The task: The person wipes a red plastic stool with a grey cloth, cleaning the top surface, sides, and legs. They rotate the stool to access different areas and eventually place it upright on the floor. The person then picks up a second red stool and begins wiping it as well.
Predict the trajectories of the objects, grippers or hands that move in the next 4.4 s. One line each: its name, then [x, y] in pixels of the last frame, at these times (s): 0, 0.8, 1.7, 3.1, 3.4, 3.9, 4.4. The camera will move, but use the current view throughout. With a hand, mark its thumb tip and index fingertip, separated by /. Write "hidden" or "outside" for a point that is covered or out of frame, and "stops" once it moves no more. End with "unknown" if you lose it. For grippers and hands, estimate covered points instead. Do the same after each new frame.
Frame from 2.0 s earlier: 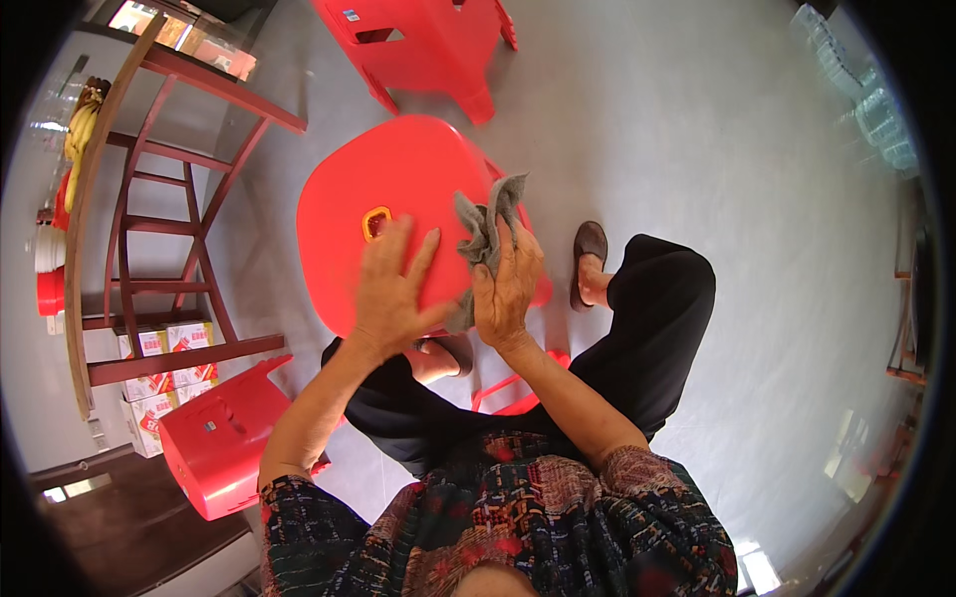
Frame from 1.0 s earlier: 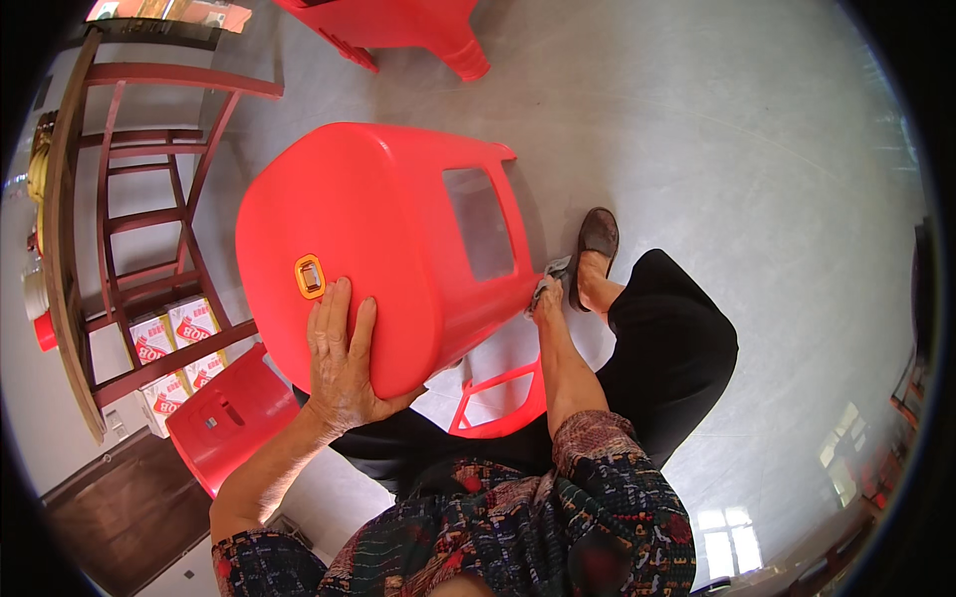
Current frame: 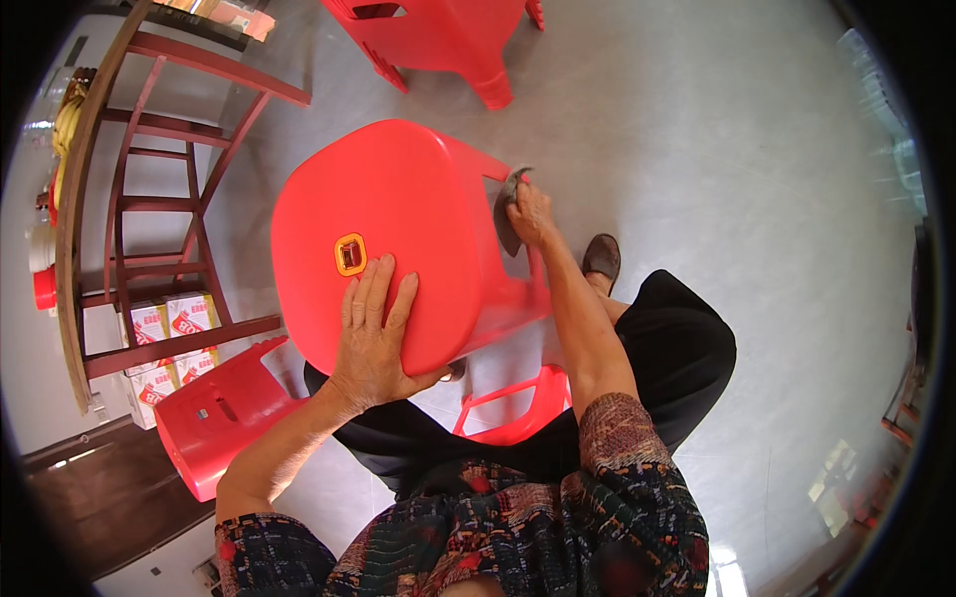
red plastic stool: [400, 251] [403, 248] [394, 256] [407, 283] [408, 274] [411, 262] [415, 258]
grey cloth: [508, 209] [509, 207] [483, 282] [487, 326] [448, 241] [520, 233] [549, 240]
left hand: [448, 369]/[411, 277] [448, 369]/[410, 279] [447, 363]/[410, 274] [392, 420]/[389, 339] [449, 381]/[440, 296] [445, 399]/[434, 324] [446, 410]/[433, 332]
right hand: [509, 205]/[511, 183] [509, 207]/[512, 186] [484, 275]/[495, 248] [501, 306]/[506, 307] [454, 247]/[465, 217] [518, 230]/[514, 217] [549, 228]/[543, 237]

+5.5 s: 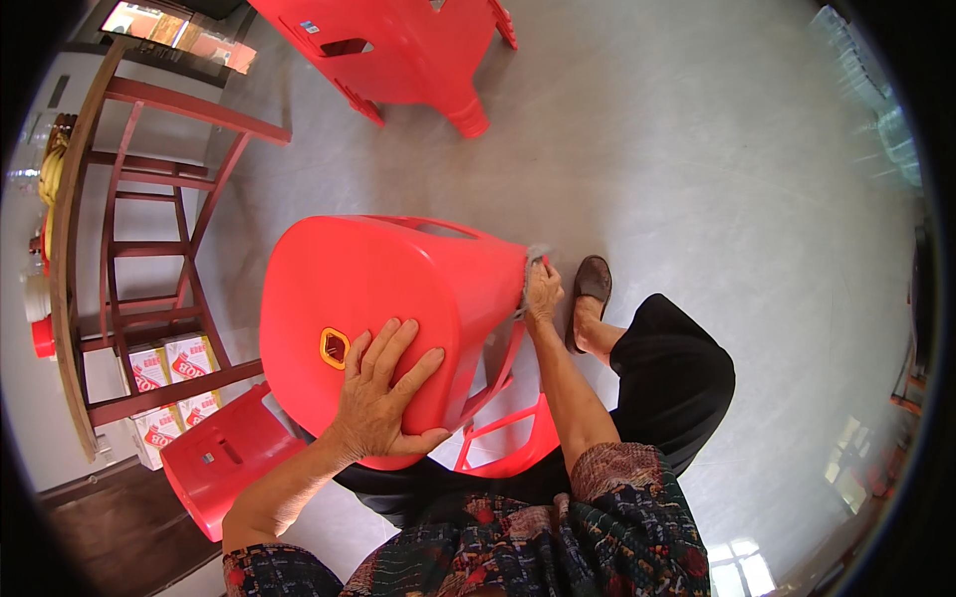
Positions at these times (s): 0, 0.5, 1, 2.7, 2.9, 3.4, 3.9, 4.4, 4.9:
red plastic stool: [388, 328] [384, 330] [395, 317] [374, 345] [375, 338] [392, 311] [394, 309] [390, 303] [392, 311]
grey cloth: [532, 275] [447, 251] [466, 236] [438, 231] [429, 225] [501, 240] [448, 294] [450, 196] [514, 260]
left hand: [447, 428]/[437, 353] [445, 419]/[432, 344] [444, 434]/[431, 360] [453, 423]/[441, 346] [451, 416]/[425, 337] [424, 430]/[401, 358] [454, 430]/[420, 333] stops
right hand: [527, 267]/[529, 258] [455, 259]/[449, 234] [454, 226]/[448, 229] [452, 234]/[439, 226] [399, 213]/[416, 223] [494, 218]/[492, 230] [449, 319]/[464, 277] [455, 187]/[456, 186] [509, 260]/[511, 252]

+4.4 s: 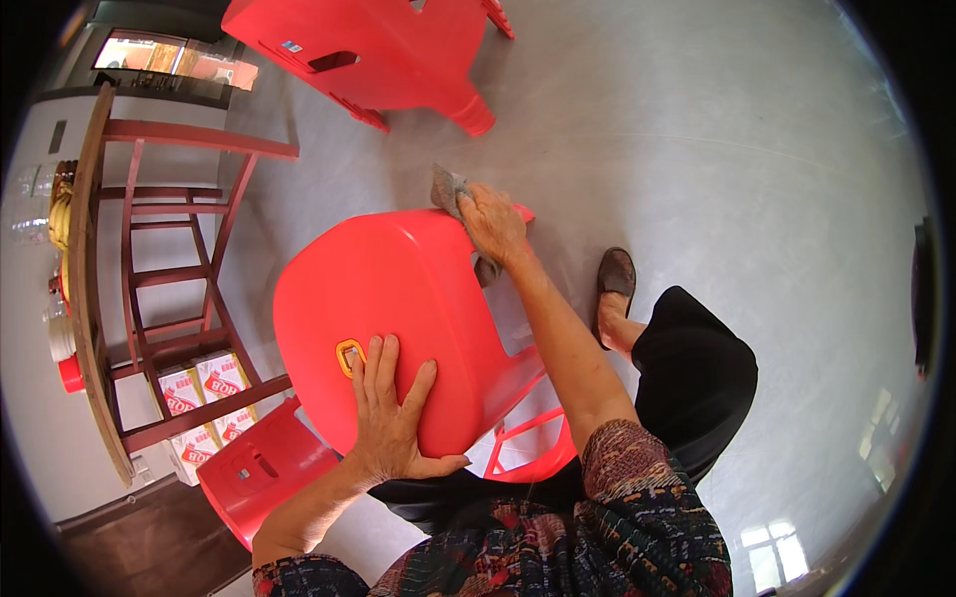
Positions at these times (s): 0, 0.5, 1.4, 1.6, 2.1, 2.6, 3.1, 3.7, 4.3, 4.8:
red plastic stool: [400, 328] [403, 337] [396, 339] [398, 339] [398, 348] [401, 345] [403, 342] [397, 343] [398, 337] [420, 364]
grey cloth: [457, 206] [533, 261] [517, 245] [523, 263] [541, 312] [480, 237] [495, 292] [445, 222] [508, 289] [532, 376]
left hand: [470, 456]/[431, 365] [470, 453]/[430, 365] [477, 445]/[431, 354] [476, 439]/[431, 350] [475, 428]/[432, 340] unknown
right hand: [461, 197]/[463, 194] [527, 262]/[529, 252] [505, 241]/[516, 225] [516, 260]/[527, 245] [536, 307]/[536, 303] [506, 202]/[488, 193] [488, 314]/[491, 305] [433, 209]/[445, 205] [509, 271]/[499, 279] [526, 382]/[536, 358]

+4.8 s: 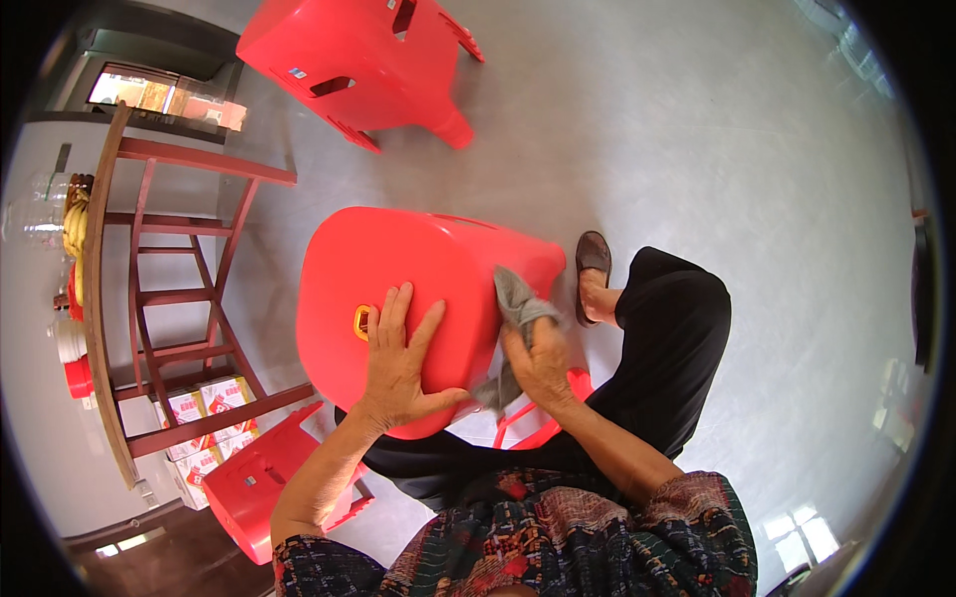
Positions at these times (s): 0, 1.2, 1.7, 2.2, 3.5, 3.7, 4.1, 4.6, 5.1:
red plastic stool: [415, 310] [420, 289] [407, 305] [415, 311] [402, 294] [407, 297] [404, 311] [391, 315] [378, 328]
grey cloth: [515, 321] [552, 250] [510, 233] [489, 241] [441, 231] [475, 235] [515, 240] [409, 205] [350, 215]
left hand: [469, 393]/[430, 303] [472, 410]/[441, 335] [474, 387]/[441, 306] [469, 389]/[440, 310] [475, 410]/[444, 334] [472, 397]/[443, 323] [474, 388]/[441, 308] [476, 384]/[448, 306] [481, 379]/[433, 299]
right hand: [510, 324]/[518, 307] [550, 247]/[547, 247] [508, 227]/[504, 224] [492, 244]/[490, 224] [439, 233]/[424, 232] [475, 236]/[469, 234] [506, 234]/[493, 232] [394, 195]/[403, 198] [372, 238]/[347, 230]

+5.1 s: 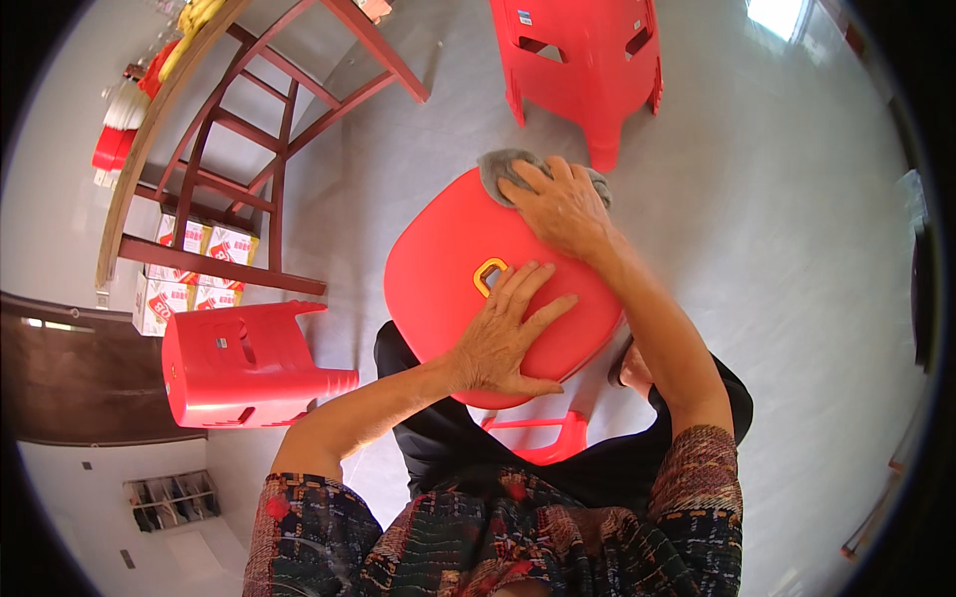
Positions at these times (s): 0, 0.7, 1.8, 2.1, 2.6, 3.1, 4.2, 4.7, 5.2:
red plastic stool: [500, 291] [532, 274] [549, 270] [540, 277] [540, 252] [423, 190] [222, 325] [169, 359] [181, 360]
grey cloth: [523, 176] [477, 319] [523, 363] [599, 418] [597, 381] [593, 339] [297, 392] [186, 383] [309, 310]
left hand: [561, 385]/[572, 299] [434, 297]/[383, 269] [430, 286]/[431, 296] [441, 300]/[469, 311] [449, 296]/[460, 294] [343, 418]/[305, 353] [172, 479]/[179, 460] [120, 449]/[123, 436] [112, 426]/[121, 414]
right hand: [529, 209]/[510, 186] [489, 341]/[462, 331] [545, 391]/[526, 374] [600, 360]/[605, 338] [598, 332]/[602, 295] [595, 263]/[569, 237] [235, 353]/[245, 334] [144, 358]/[152, 351] [282, 289]/[290, 287]

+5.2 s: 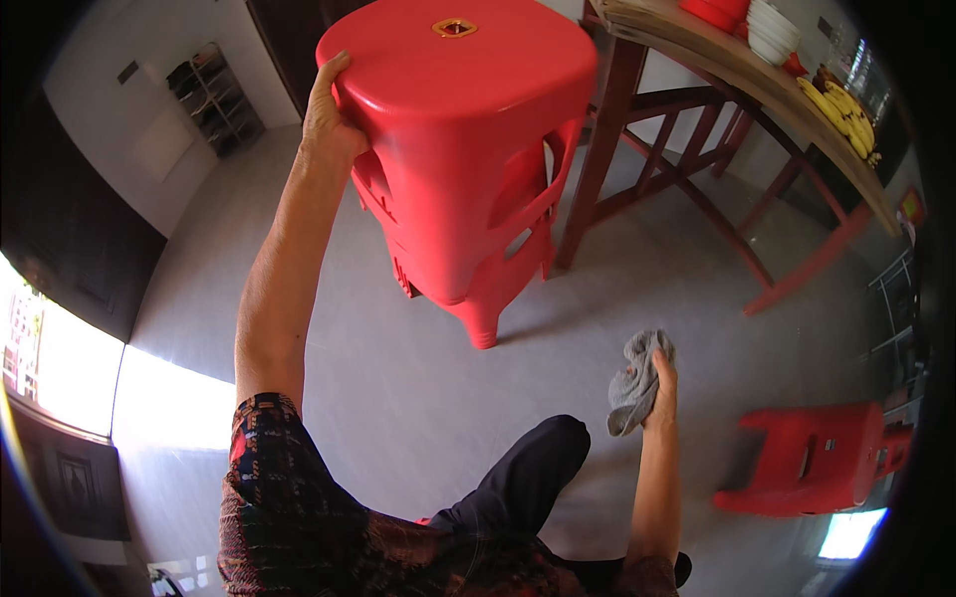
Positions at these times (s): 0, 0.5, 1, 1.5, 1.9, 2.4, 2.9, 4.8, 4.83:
red plastic stool: [456, 127] [451, 177] [455, 185] [465, 195] stops
grey cloth: [636, 382] [637, 466] [619, 488] [629, 517] [665, 558] [767, 534] [781, 516] [808, 533] [807, 532]
left hand: [349, 48]/[367, 58] [372, 112]/[386, 117] [385, 128]/[393, 177] [461, 186]/[445, 200] [666, 431]/[654, 429] [681, 513]/[674, 508] [678, 532]/[672, 529] [841, 406]/[823, 402] [841, 406]/[824, 401]
right hand: [656, 349]/[647, 340] [659, 443]/[653, 434] [646, 467]/[635, 462] [656, 497]/[647, 494] [693, 548]/[687, 544] [784, 528]/[786, 527] [796, 506]/[797, 502] [839, 509]/[833, 503] [839, 508]/[833, 502]

